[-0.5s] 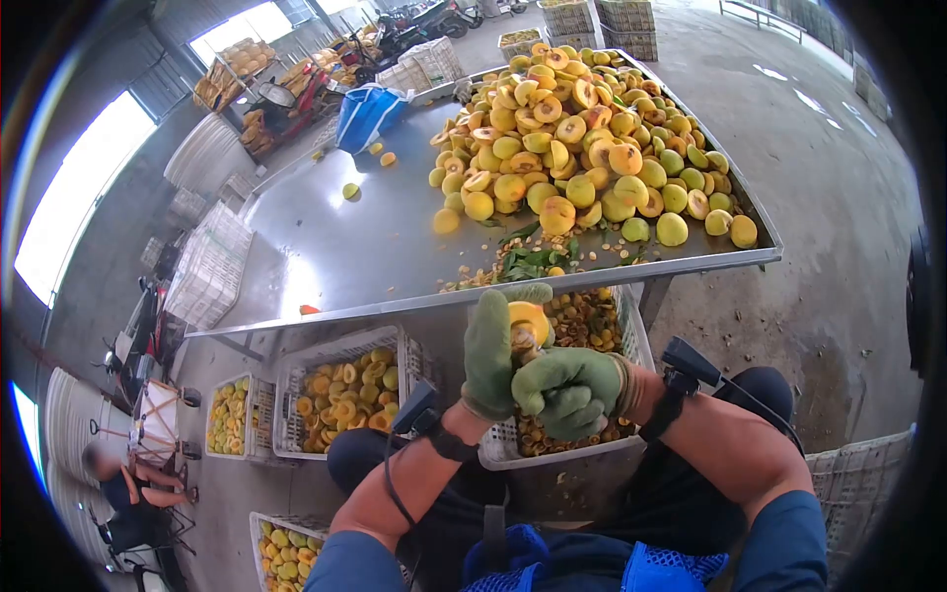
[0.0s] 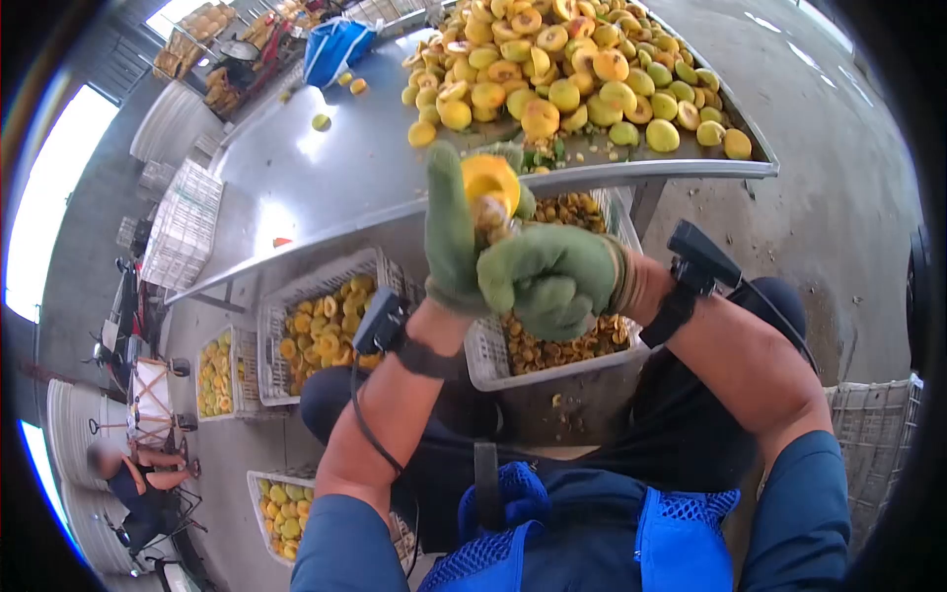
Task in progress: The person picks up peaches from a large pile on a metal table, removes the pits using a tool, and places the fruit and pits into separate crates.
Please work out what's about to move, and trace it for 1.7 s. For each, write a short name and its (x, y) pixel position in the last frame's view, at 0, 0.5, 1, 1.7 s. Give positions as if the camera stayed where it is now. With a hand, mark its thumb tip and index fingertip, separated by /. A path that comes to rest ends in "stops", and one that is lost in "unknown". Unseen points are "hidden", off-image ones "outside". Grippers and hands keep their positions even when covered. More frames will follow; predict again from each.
yellow peach half: (490, 184) (440, 243) hidden hidden
yellow peach half: (422, 133) (422, 133) (422, 133) (438, 113)
metal pitting tool: (502, 229) (506, 243) (509, 253) (533, 148)
left hand: (437, 160)/(511, 175) (406, 205)/(472, 224) (370, 219)/(353, 222) (445, 109)/(451, 98)
right hand: (495, 262)/(509, 303) (523, 249)/(553, 313) (509, 252)/(538, 290) (513, 159)/(524, 173)

